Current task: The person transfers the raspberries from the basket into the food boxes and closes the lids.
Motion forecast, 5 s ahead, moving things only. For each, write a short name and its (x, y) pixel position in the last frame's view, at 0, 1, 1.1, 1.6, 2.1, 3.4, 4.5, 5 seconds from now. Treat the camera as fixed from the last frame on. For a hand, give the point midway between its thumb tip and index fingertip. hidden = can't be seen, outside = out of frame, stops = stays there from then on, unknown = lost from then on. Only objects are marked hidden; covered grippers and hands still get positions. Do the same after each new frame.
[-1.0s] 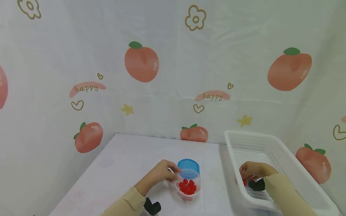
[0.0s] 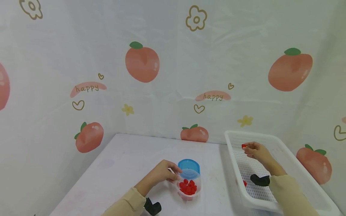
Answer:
red raspberry: (244, 146) (226, 137) (222, 140) (205, 158) (197, 175) hidden hidden hidden
right hand: (243, 148) (225, 140) (221, 142) (204, 159) (195, 177) (195, 180) (244, 145) (241, 168)

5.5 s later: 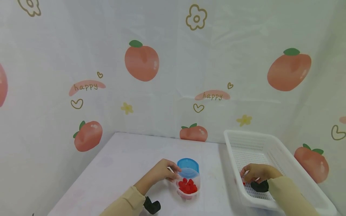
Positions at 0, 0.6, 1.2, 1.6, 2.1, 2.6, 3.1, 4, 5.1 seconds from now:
red raspberry: (244, 183) (244, 183) (243, 177) (243, 159) (244, 143) (233, 142) (211, 155) (197, 174) hidden
right hand: (243, 182) (245, 185) (244, 179) (243, 161) (243, 143) (231, 143) (210, 156) (194, 177) (197, 174)

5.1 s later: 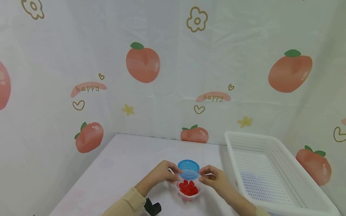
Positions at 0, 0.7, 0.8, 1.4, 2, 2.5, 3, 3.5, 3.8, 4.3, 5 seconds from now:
red raspberry: hidden hidden hidden hidden hidden hidden hidden (242, 157) (244, 145) (237, 139) (211, 152)
right hand: (198, 176) (240, 144) (241, 145) (239, 169) (242, 185) (241, 185) (242, 178) (241, 160) (242, 147) (235, 141) (209, 154)

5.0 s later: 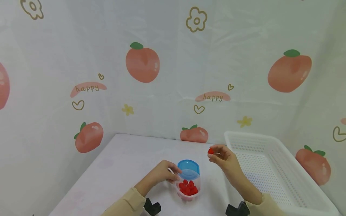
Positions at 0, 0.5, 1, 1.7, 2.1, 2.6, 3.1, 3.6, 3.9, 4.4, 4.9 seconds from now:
red raspberry: (211, 152) (199, 164) (194, 175) hidden hidden hidden hidden hidden hidden hidden hidden
left hand: (179, 178) (179, 178) (179, 178) (179, 178) (179, 178) (179, 177) (178, 158) (177, 162) stops
right hand: (208, 153) (196, 166) (192, 177) (192, 178) (192, 178) (193, 176) (199, 154) (198, 162) (198, 165) stops

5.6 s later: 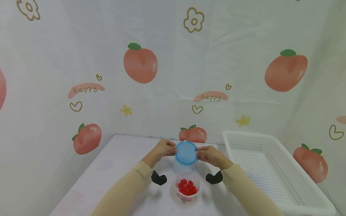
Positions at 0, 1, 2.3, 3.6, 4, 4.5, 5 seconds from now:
round blue translucent lid: (187, 153) (188, 153) (187, 168) (188, 182) stops
left hand: (175, 150) (175, 152) (176, 164) (177, 178) (177, 176) stops
right hand: (195, 153) (197, 154) (196, 167) (196, 181) (196, 181) (195, 177) (195, 176)

